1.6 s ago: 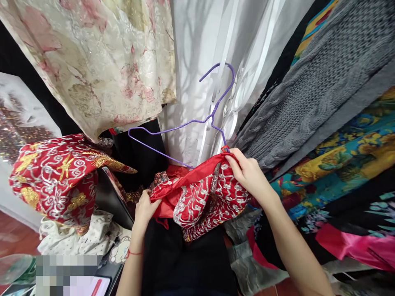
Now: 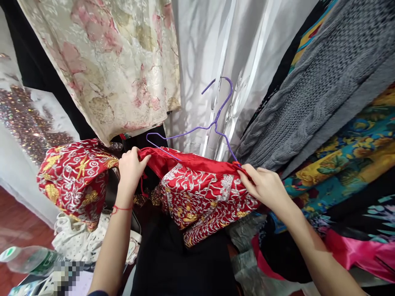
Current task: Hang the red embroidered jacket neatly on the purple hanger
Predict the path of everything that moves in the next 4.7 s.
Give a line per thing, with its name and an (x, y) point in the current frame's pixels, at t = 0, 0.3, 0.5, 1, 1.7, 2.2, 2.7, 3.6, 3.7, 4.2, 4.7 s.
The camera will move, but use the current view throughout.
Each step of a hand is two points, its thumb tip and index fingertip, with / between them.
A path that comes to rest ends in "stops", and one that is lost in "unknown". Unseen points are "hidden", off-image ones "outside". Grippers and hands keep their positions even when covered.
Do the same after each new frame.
red embroidered garment with plain red band and ties: (201, 193) (198, 194) (198, 195) (198, 197) (196, 193) (193, 188) (202, 185) stops
left hand: (150, 156)/(142, 155) (141, 169)/(141, 166) (175, 232)/(170, 228) (148, 191)/(147, 181) (141, 129)/(140, 137) (150, 125)/(148, 134) (168, 137)/(163, 147) (170, 174)/(169, 178) (183, 172)/(182, 174) (191, 185)/(183, 191) (168, 169)/(165, 174)
right hand: (240, 172)/(241, 177) (237, 173)/(239, 177) (234, 173)/(236, 177) (233, 172)/(235, 177) (235, 176)/(236, 181) (242, 169)/(238, 170) (233, 130)/(228, 138) (231, 146)/(238, 161) stops

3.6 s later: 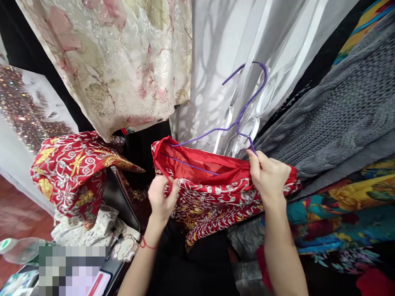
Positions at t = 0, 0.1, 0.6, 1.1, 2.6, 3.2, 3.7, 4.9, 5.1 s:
red embroidered garment with plain red band and ties: (213, 192) (214, 192) (214, 194) (212, 194) (210, 195) (205, 194) (225, 192) (234, 183) (234, 184)
left hand: (174, 178)/(173, 182) (189, 176)/(188, 178) (196, 190)/(187, 196) (173, 173)/(169, 177) (160, 130)/(161, 142) (152, 149)/(170, 138) (164, 162)/(166, 159) (182, 188)/(179, 187) (180, 189)/(179, 194)
right hand: (249, 151)/(255, 168) (250, 151)/(255, 168) (250, 152)/(253, 168) (249, 153)/(252, 169) (193, 161)/(191, 161) (171, 144)/(182, 145) (172, 143)/(180, 145) (182, 142)/(186, 146) (180, 142)/(185, 146)

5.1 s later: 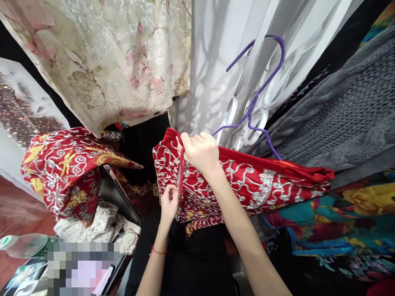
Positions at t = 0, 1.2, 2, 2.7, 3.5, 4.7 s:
red embroidered garment with plain red band and ties: (236, 183) (233, 184) (233, 187) (234, 187) (222, 190) (219, 194)
left hand: (179, 187)/(177, 191) (175, 184)/(174, 189) (174, 181)/(175, 185) (175, 184)/(177, 185) (169, 182)/(169, 189) (159, 194)/(165, 196)
right hand: (177, 139)/(182, 142) (177, 137)/(181, 138) (177, 137)/(181, 139) (178, 137)/(181, 138) (194, 202)/(200, 209) (164, 181)/(159, 198)

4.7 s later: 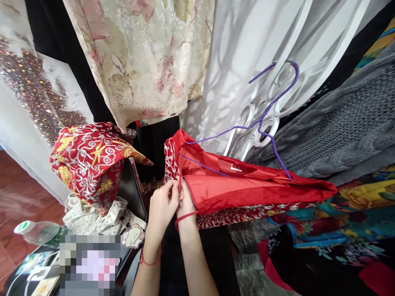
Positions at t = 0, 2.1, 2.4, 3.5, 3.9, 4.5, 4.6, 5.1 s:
red embroidered garment with plain red band and ties: (233, 187) (232, 185) (232, 182) (222, 180) (213, 174) (212, 167) (210, 165) (214, 168)
purple wire hanger: (258, 123) (258, 123) (258, 123) (247, 123) (248, 123) stops
right hand: (183, 174)/(176, 190) (198, 153)/(194, 158) (196, 162)/(193, 158) (297, 153)/(289, 160) (289, 154)/(281, 165) (287, 151)/(279, 163) (285, 151)/(277, 162) (288, 156)/(280, 167)

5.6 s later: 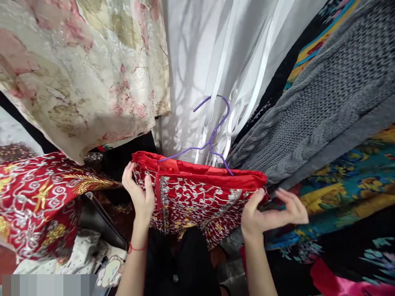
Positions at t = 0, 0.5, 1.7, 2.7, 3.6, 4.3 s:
left hand: (149, 177)/(136, 165) (152, 208)/(157, 208) (157, 208)/(159, 203) (152, 212)/(150, 215) (145, 216)/(137, 212) (155, 218)/(148, 218)
right hand: (257, 192)/(272, 194) (158, 203)/(158, 198) (163, 209)/(161, 211) (162, 220)/(158, 215) (158, 218)/(151, 220) (157, 230)/(148, 232)

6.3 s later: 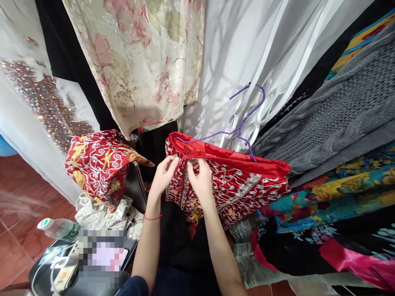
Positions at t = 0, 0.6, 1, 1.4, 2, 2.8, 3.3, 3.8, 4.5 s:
left hand: (180, 158)/(180, 166) (185, 166)/(184, 177) (181, 166)/(181, 158) (181, 160)/(182, 162) (168, 158)/(173, 159) (178, 159)/(178, 161) (167, 147)/(167, 149) (183, 156)/(180, 151) (174, 159)/(173, 156)
right hand: (190, 162)/(189, 160) (188, 156)/(182, 166) (188, 168)/(181, 169) (186, 173)/(181, 176) (188, 176)/(181, 176) (193, 165)/(188, 164) (211, 159)/(205, 160) (195, 162)/(201, 151) (189, 155)/(186, 152)

